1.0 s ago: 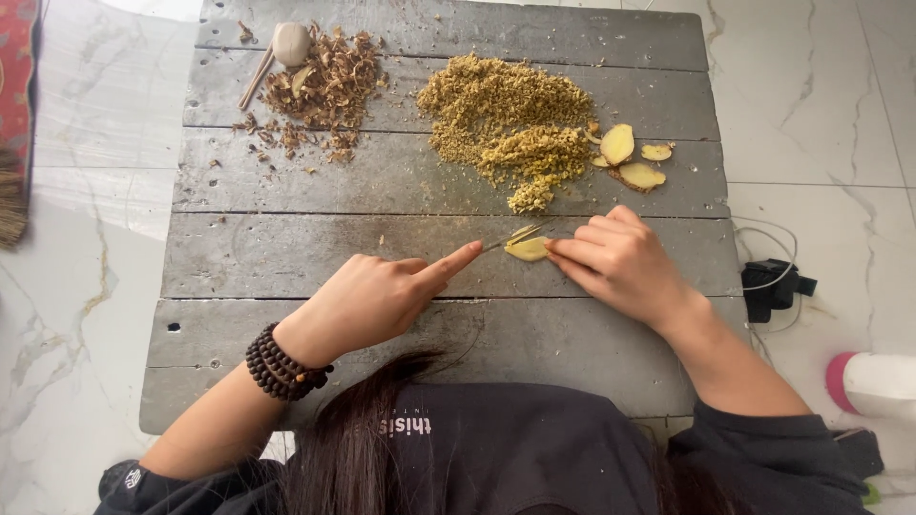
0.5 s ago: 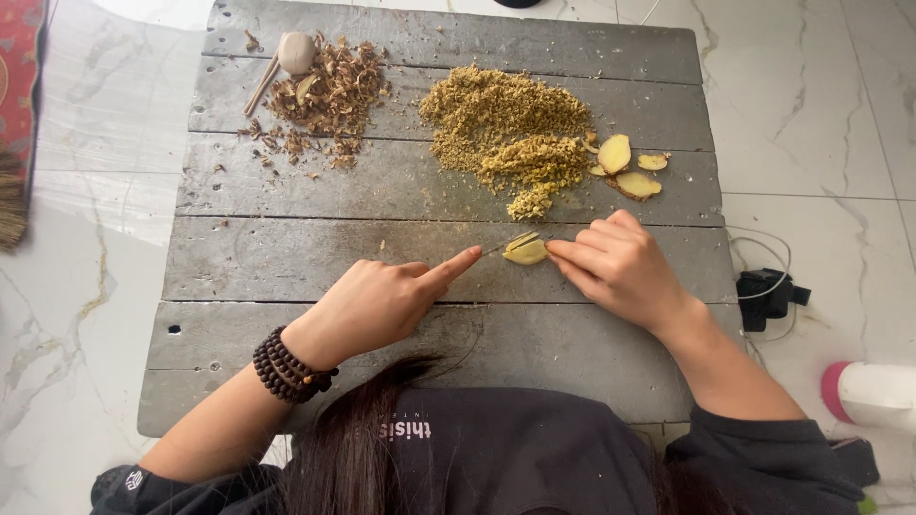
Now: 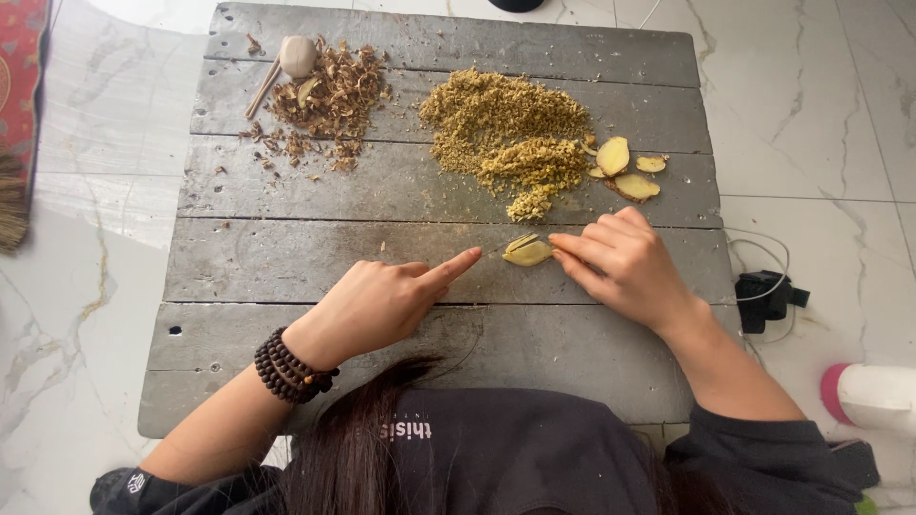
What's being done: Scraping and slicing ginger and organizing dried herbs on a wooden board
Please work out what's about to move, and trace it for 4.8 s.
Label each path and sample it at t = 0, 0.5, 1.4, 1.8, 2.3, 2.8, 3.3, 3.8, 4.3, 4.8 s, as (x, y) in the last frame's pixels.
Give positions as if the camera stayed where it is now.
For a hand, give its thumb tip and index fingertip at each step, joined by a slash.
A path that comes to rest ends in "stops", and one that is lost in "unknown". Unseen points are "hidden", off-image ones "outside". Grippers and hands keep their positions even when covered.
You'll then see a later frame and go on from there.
small knife with yellow handle: (478, 255) (479, 256) (492, 268) (494, 266) (492, 265) (493, 263) (496, 272) (511, 267) (479, 292) (463, 294)
left hand: (437, 293)/(476, 251) (439, 292)/(477, 252) (431, 294)/(491, 267) (427, 294)/(491, 265) (428, 292)/(494, 263) (431, 296)/(491, 257) (435, 303)/(497, 269) (456, 292)/(514, 262) (420, 329)/(480, 290) (404, 335)/(462, 293)
right hand: (557, 250)/(556, 243) (554, 248)/(554, 240) (551, 242)/(550, 237) (551, 239)/(551, 241) (557, 238)/(553, 245) (546, 247)/(547, 242) (541, 269)/(554, 255) stops

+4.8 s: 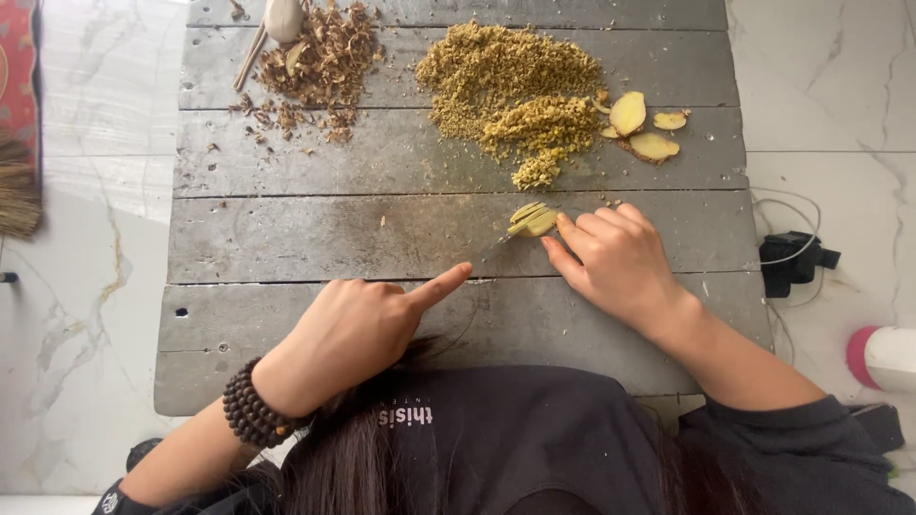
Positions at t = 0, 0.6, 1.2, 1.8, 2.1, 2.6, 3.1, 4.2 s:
small knife with yellow handle: (467, 269) (475, 255) (482, 251) (503, 248) (517, 238) (479, 257) (534, 221) (536, 221)
left hand: (406, 313)/(465, 268) (418, 306)/(473, 255) (423, 299)/(480, 250) (443, 290)/(502, 248) (459, 274)/(520, 236) (414, 304)/(477, 256) (472, 256)/(535, 217) (472, 257)/(536, 217)
right hand: (545, 243)/(558, 223) (549, 239)/(569, 217) (540, 247)/(554, 221) (545, 249)/(555, 224) (546, 252)/(552, 225) (550, 250)/(552, 223) (554, 251)/(557, 229) (565, 238)/(561, 221)

